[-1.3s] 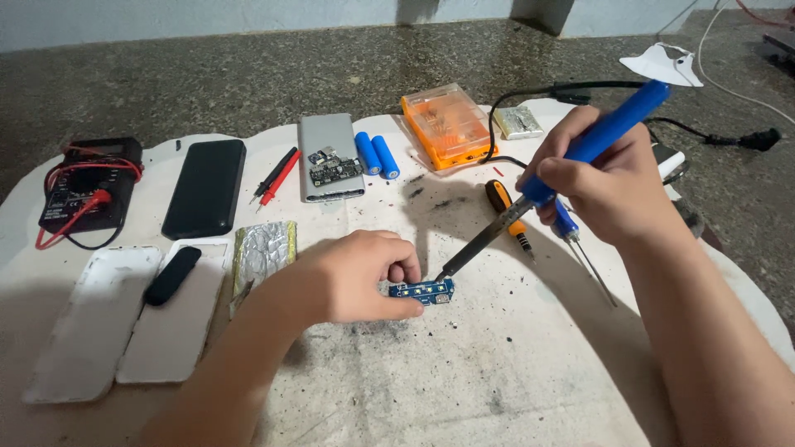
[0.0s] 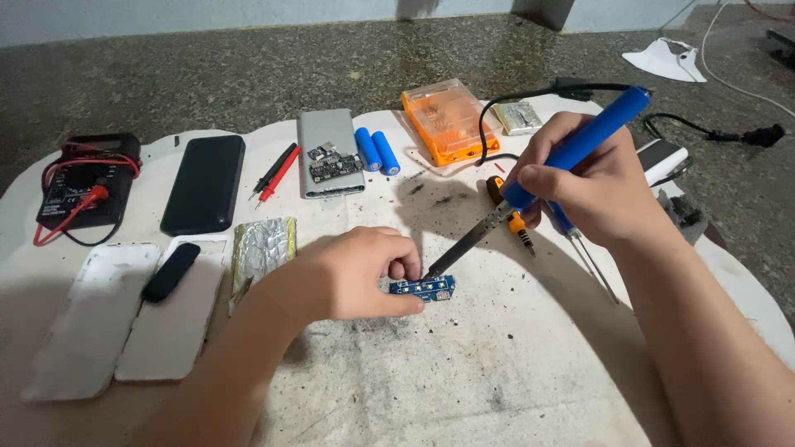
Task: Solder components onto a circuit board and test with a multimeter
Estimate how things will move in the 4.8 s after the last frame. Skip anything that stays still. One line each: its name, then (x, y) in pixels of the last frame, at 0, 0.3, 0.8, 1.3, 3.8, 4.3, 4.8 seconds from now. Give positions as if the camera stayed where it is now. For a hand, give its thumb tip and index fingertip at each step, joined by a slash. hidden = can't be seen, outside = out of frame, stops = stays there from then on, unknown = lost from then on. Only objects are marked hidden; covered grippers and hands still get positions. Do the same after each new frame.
left hand: (420, 308)/(409, 285) (419, 310)/(409, 289) (420, 308)/(411, 285) (419, 309)/(409, 289) outside/(396, 446) (418, 303)/(407, 286) (422, 304)/(407, 286)

